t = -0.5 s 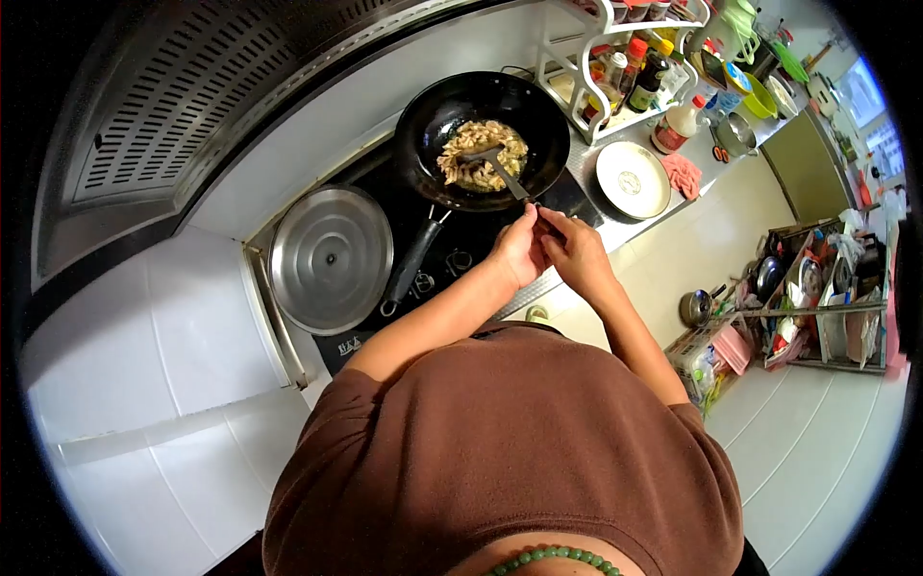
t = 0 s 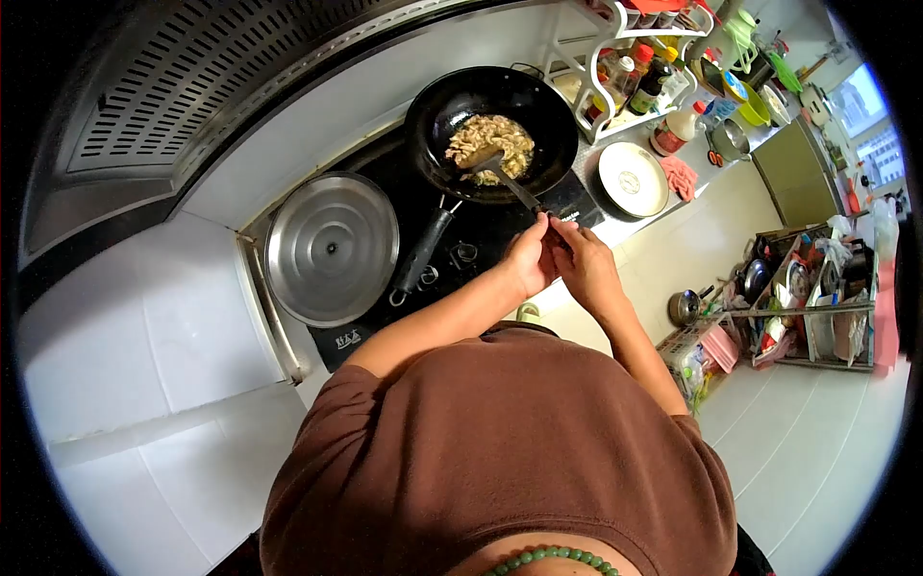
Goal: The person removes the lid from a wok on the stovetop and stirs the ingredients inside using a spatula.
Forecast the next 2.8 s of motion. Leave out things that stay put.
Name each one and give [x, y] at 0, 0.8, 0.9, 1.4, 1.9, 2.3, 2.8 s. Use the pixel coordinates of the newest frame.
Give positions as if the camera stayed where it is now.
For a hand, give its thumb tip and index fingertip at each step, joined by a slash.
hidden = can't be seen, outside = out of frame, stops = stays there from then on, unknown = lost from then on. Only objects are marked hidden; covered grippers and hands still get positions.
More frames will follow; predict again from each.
metal spatula with dark handle: [513, 186] [535, 181] [545, 185] [571, 188] [535, 170] [546, 151] [554, 119]
stir-fried meat strips: [489, 147] [502, 142] [510, 140] [528, 138] [493, 140] [480, 146] [485, 145]
left hand: [540, 213]/[566, 222] [561, 212]/[592, 219] [563, 209]/[594, 215] [588, 212]/[619, 221] [559, 199]/[589, 207] [579, 182]/[599, 189] [595, 135]/[607, 142]
right hand: [562, 250]/[556, 220] [588, 246]/[582, 215] [591, 241]/[585, 212] [625, 242]/[617, 214] [584, 234]/[581, 203] [592, 204]/[591, 177] [603, 130]/[605, 139]

